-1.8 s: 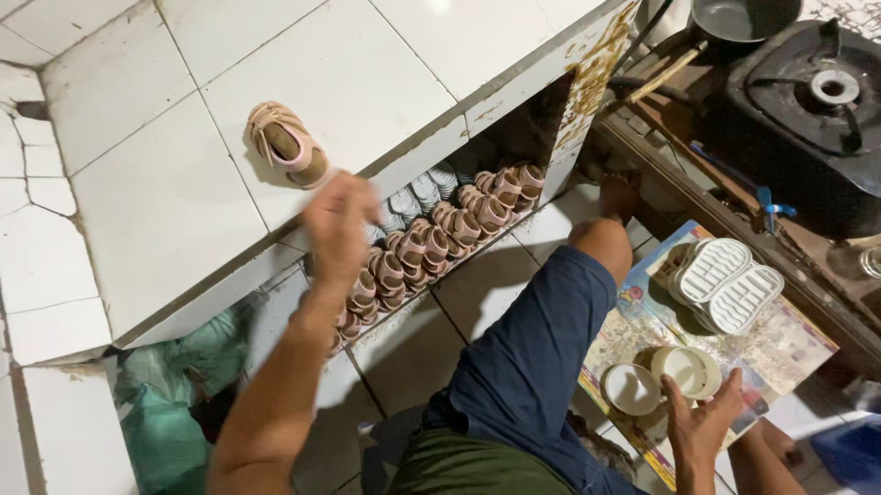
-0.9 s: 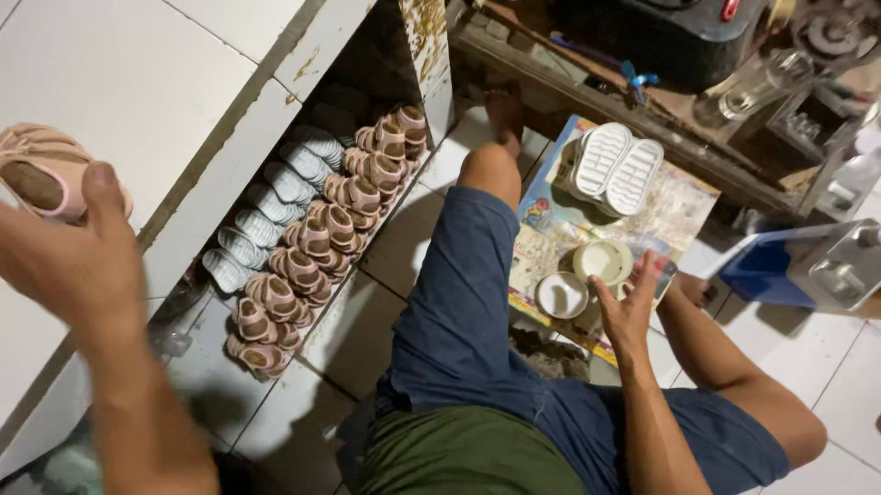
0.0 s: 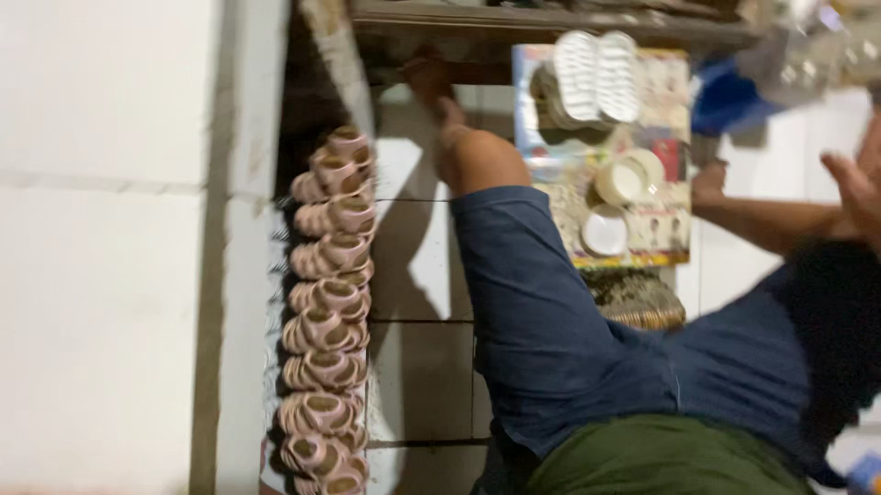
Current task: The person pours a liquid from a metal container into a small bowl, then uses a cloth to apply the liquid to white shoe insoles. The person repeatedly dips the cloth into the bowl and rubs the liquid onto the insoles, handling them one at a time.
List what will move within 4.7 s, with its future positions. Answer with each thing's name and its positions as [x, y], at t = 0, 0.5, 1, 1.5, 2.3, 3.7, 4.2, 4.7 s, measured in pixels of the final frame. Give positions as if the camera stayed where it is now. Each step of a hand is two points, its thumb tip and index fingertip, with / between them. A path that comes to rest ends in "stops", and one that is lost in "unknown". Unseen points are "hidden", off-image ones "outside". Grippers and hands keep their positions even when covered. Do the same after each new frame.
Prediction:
stack of white soles: hidden hidden hidden [457, 266] [560, 185] [674, 149] stops
white ribbed shoe sole: hidden hidden hidden hidden [561, 176] [751, 236] [818, 186] [797, 126]
right hand: [789, 155]/[850, 109] [659, 225]/[673, 160] [517, 259]/[520, 169] [608, 234]/[628, 145] [629, 225]/[637, 179] [872, 344]/[800, 235] [830, 294]/[799, 215] [771, 292]/[761, 220]

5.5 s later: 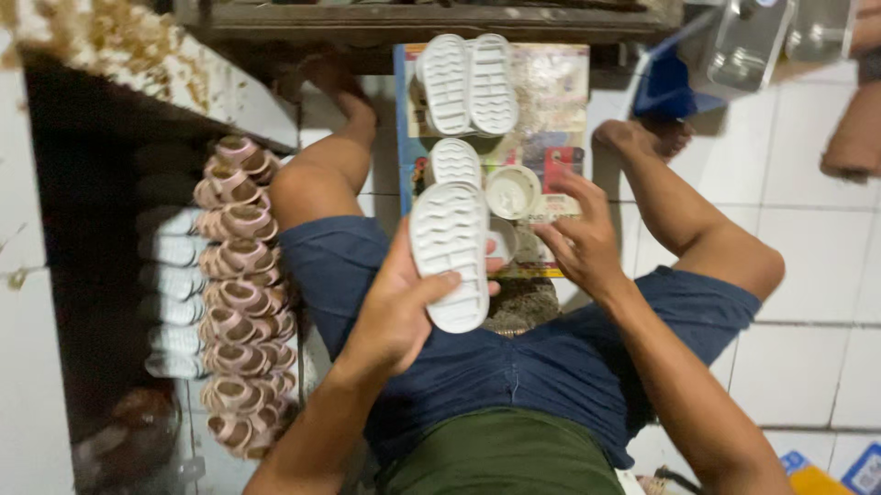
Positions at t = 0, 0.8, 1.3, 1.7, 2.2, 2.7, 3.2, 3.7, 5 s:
white ribbed shoe sole: [450, 256] [549, 281] [536, 235] [508, 217] [515, 252] [510, 272] [516, 273] [503, 292] [472, 74]
left hand: [453, 272]/[451, 201] [531, 296]/[538, 223] [541, 265]/[538, 184] [518, 247]/[496, 180] [492, 239]/[521, 197] [489, 242]/[516, 204] [478, 269]/[495, 214] [468, 280]/[487, 238] [415, 46]/[404, 41]
right hand: [528, 236]/[542, 226] [560, 352]/[562, 273] [548, 373]/[548, 295] [534, 377]/[528, 301] [491, 352]/[507, 245] [491, 340]/[512, 243] [505, 351]/[530, 253] [491, 339]/[491, 252] [522, 51]/[538, 27]

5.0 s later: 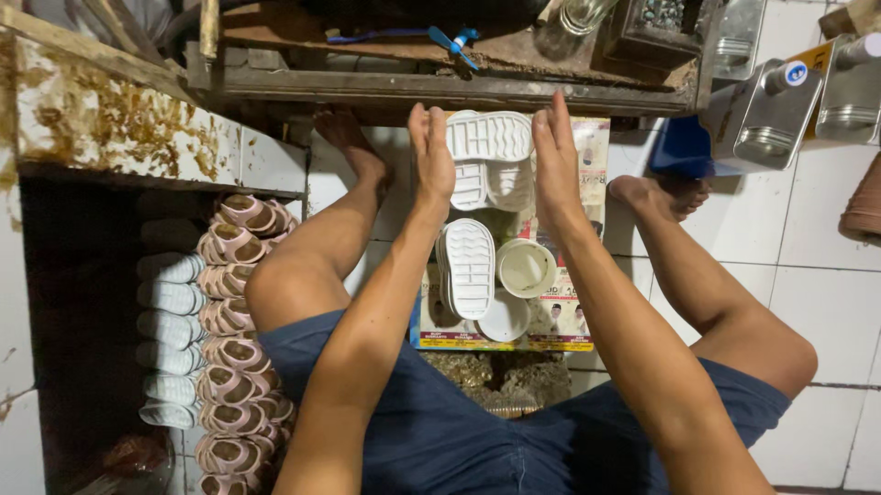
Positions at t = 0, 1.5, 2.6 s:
white ribbed shoe sole: [489, 136] [493, 170] [493, 170]
white ribbed shoe sole: [469, 268] [527, 419] [467, 354]
left hand: [431, 110]/[419, 98] [540, 467]/[535, 357] [471, 372]/[459, 303]
right hand: [542, 122]/[559, 94] outside/[558, 450] [533, 307]/[549, 289]

